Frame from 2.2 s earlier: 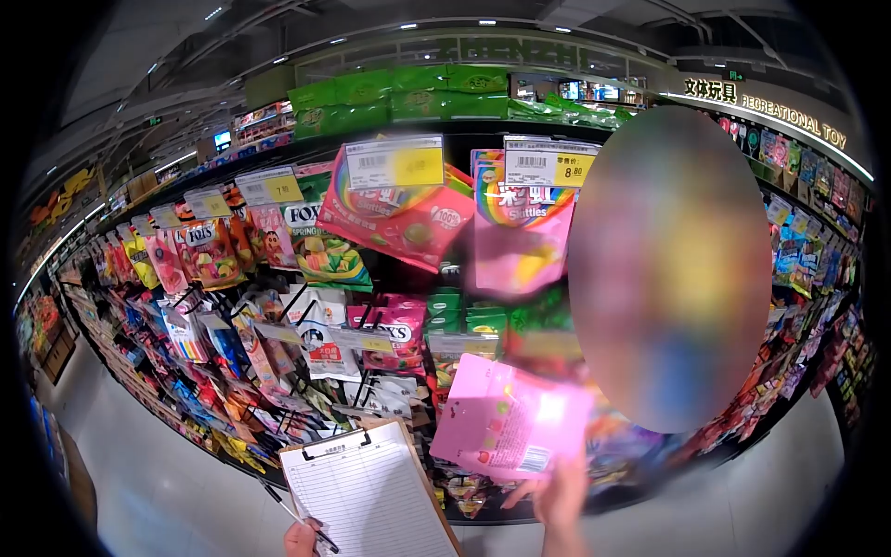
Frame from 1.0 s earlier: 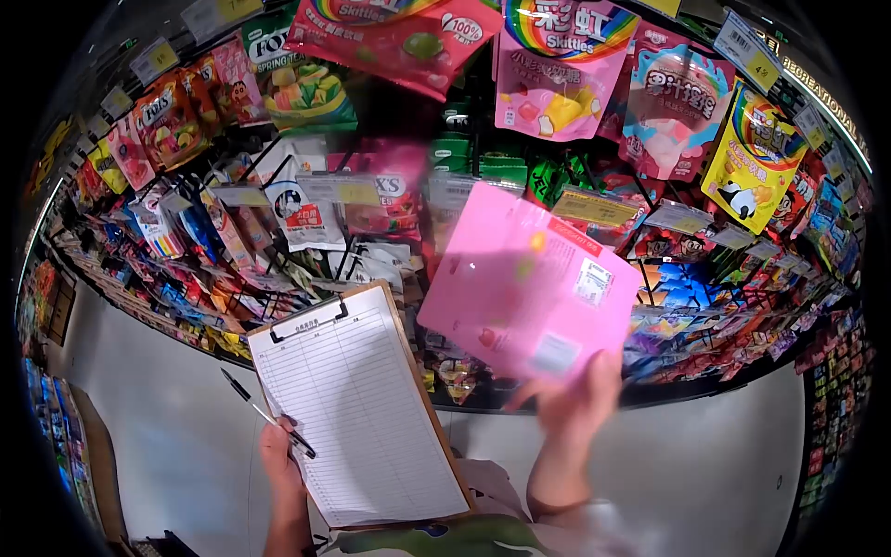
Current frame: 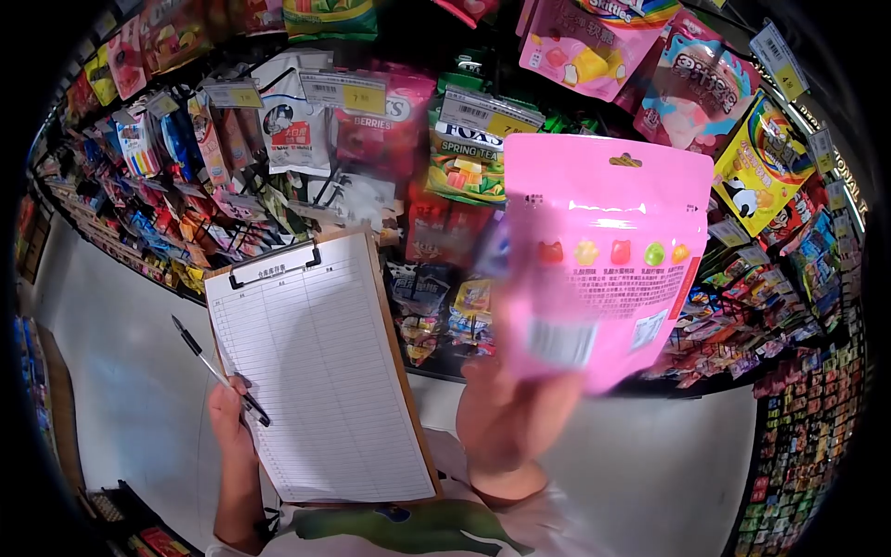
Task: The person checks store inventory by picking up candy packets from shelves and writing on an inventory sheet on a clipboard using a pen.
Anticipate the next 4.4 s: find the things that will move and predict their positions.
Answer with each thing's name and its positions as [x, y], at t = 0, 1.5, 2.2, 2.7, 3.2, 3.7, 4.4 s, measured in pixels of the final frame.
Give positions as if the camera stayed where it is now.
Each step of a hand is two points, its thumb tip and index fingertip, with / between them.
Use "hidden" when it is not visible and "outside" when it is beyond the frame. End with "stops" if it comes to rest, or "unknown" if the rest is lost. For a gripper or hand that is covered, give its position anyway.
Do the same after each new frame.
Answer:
pink Skittles candy packet: [607, 258] [556, 214] [556, 184] [549, 184] [516, 202] [371, 297] [609, 38]
clipboard with inventory sheet: [322, 376] [290, 348] [295, 324] [298, 323] [300, 348] [270, 382] [239, 349]
black and clear pen: [221, 370] [205, 355] [211, 327] [214, 326] [216, 342] [188, 384] [164, 340]
left hand: [227, 389]/[240, 395] [212, 371]/[232, 365] [220, 349]/[239, 344] [223, 347]/[240, 342] [224, 357]/[238, 360] [194, 398]/[208, 405] [168, 354]/[183, 349]
right hand: [582, 387]/[564, 303] [534, 346]/[496, 306] [530, 312]/[498, 280] [537, 297]/[495, 317] [521, 305]/[532, 255] [399, 371]/[409, 361] [629, 194]/[637, 189]

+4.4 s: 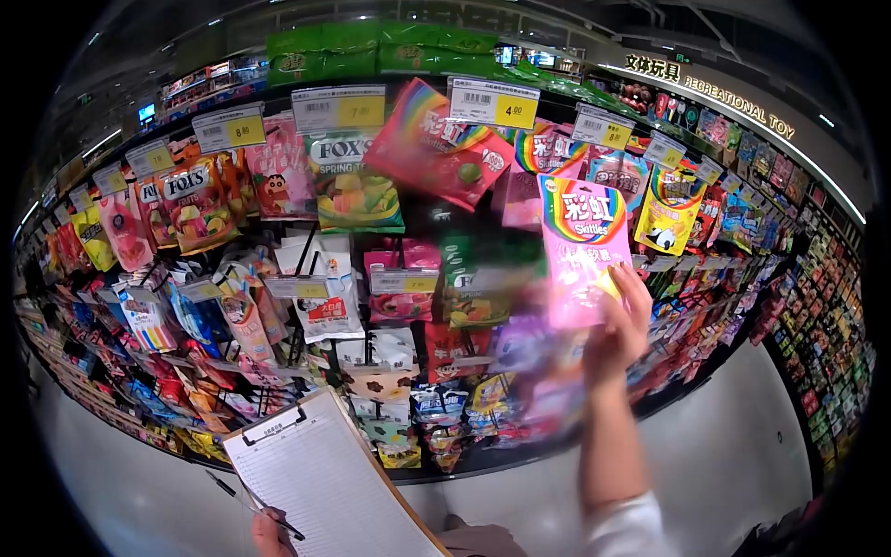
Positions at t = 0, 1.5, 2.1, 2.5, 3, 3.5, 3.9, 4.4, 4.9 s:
pink Skittles candy packet: [585, 251] [578, 194] [582, 194] [570, 185] [555, 191] [542, 189] [542, 189] [542, 189] hidden
clipboard with inventory sheet: [334, 494] [351, 483] [347, 491] [348, 495] [346, 499] [349, 495] [371, 487] [404, 489] [452, 500]
black and clear pen: [255, 505] [280, 496] [283, 503] [284, 506] [280, 513] [272, 505] [316, 489] [402, 459] [468, 474]
left hand: [265, 516]/[276, 509] [292, 509]/[301, 501] [292, 515]/[302, 510] [291, 518]/[304, 512] [288, 524]/[299, 518] [286, 517]/[298, 519] [335, 503]/[339, 493] [381, 497]/[360, 462] [435, 510]/[440, 504]
right hand: [598, 298]/[602, 298] [583, 234]/[604, 226] [600, 232]/[618, 220] [599, 231]/[599, 209] [584, 245]/[575, 195] [590, 323]/[575, 301] [379, 486]/[344, 487] [403, 456]/[384, 447] [459, 473]/[458, 472]

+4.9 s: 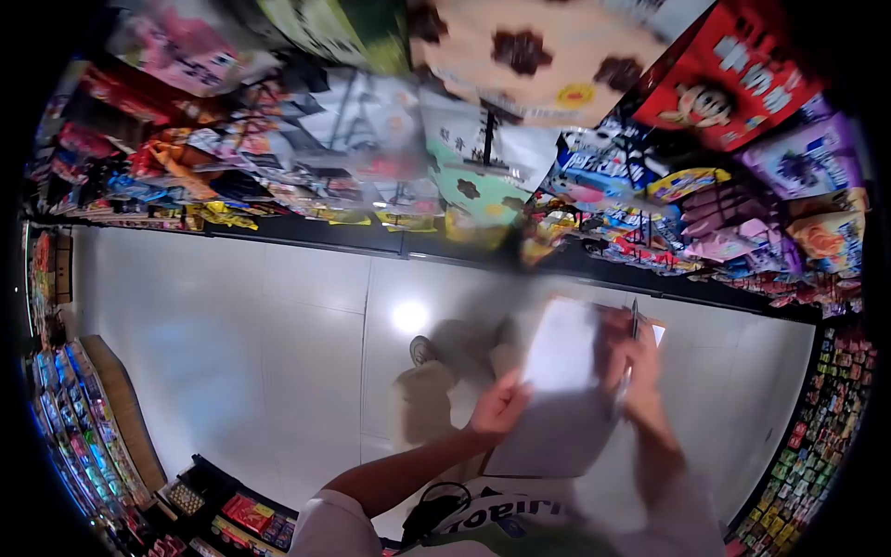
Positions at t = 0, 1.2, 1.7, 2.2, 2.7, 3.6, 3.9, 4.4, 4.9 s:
clipboard with inventory sheet: [571, 387] [510, 326] stops
black and clear pen: [628, 355] [539, 303] [542, 317] [537, 322] stops
left hand: [528, 388]/[536, 370] [511, 310]/[517, 301] stops
right hand: [610, 345]/[612, 343] [540, 297]/[529, 289] [527, 307]/[530, 302] [518, 310]/[523, 307] stops

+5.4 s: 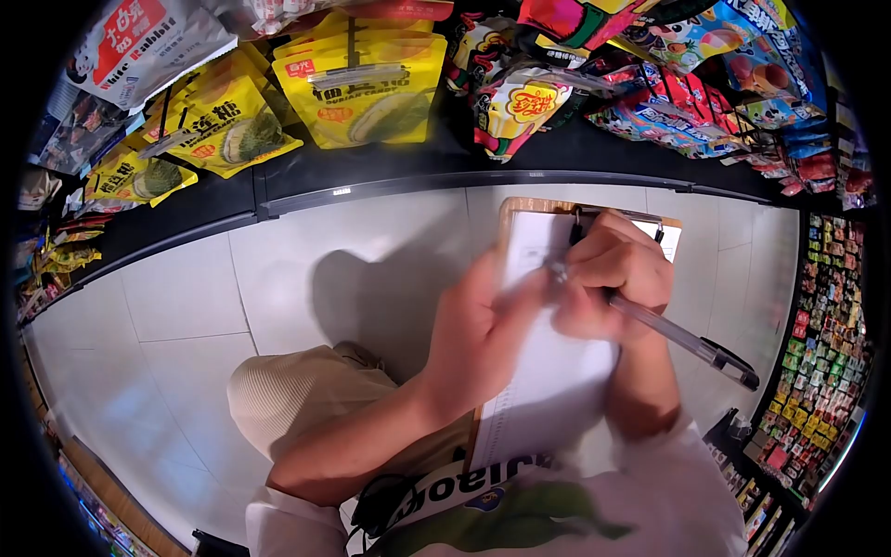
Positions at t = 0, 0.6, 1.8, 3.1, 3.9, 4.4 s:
black and clear pen: [660, 324] [660, 323] [664, 324] [662, 324] [681, 314] [722, 287]
left hand: [537, 282]/[543, 264] [537, 279]/[545, 264] [535, 279]/[543, 257] [536, 278]/[545, 256] [537, 277]/[544, 253] [509, 256]/[515, 238]
right hand: [555, 282]/[584, 278] [558, 274]/[586, 273] [562, 276]/[590, 273] [561, 271]/[590, 273] [575, 279]/[598, 277] [659, 263]/[675, 260]

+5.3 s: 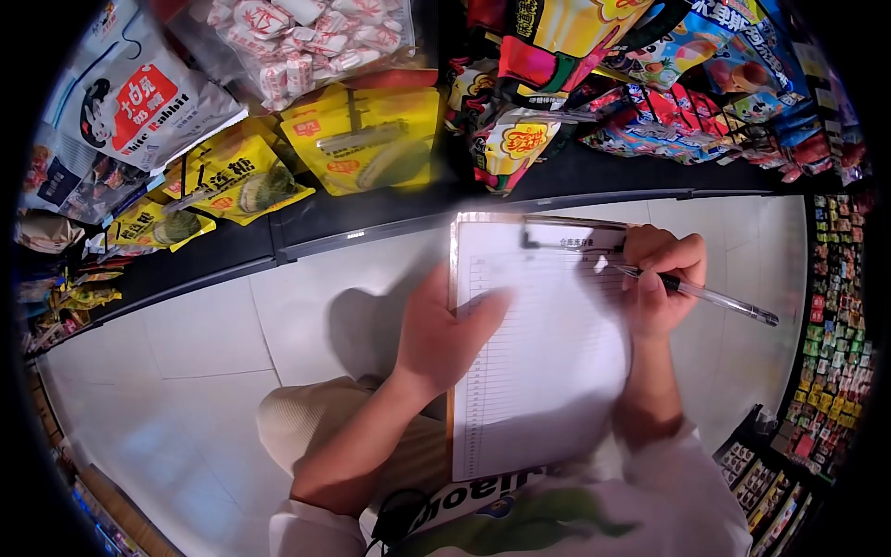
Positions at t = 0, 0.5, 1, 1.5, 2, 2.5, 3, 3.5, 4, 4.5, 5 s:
clipboard with inventory sheet: [537, 345] [567, 334] hidden hidden hidden hidden hidden hidden hidden hidden hidden
black and clear pen: [689, 290] [761, 291] hidden hidden hidden hidden hidden hidden hidden hidden hidden
right hand: [641, 270]/[653, 263] [772, 238]/[755, 218] unknown

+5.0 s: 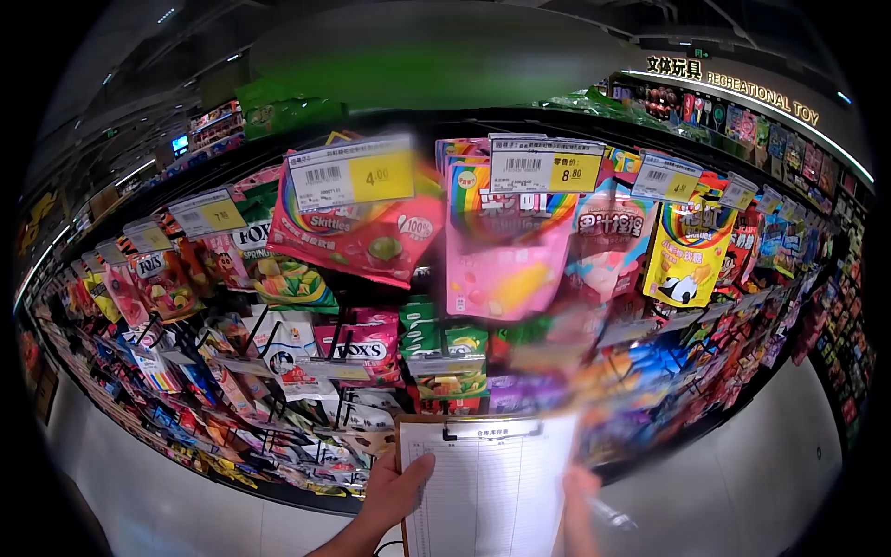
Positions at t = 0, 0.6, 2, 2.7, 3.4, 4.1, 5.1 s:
clipboard with inventory sheet: [483, 499] [493, 500] [495, 503] [497, 508] [509, 516] [511, 533] outside
black and clear pen: [608, 512] [611, 517] [613, 525] [616, 528] [622, 534] [624, 541] outside
left hand: [425, 459]/[430, 449] [438, 458]/[445, 449] [441, 463]/[446, 457] [447, 469]/[454, 459] [460, 481]/[464, 474] [467, 507]/[468, 498] outside/[363, 553]
right hand: [567, 477]/[557, 475] [572, 479]/[565, 475] [569, 483]/[558, 482] [572, 486]/[561, 483] [573, 496]/[563, 494] [575, 506]/[566, 504] outside

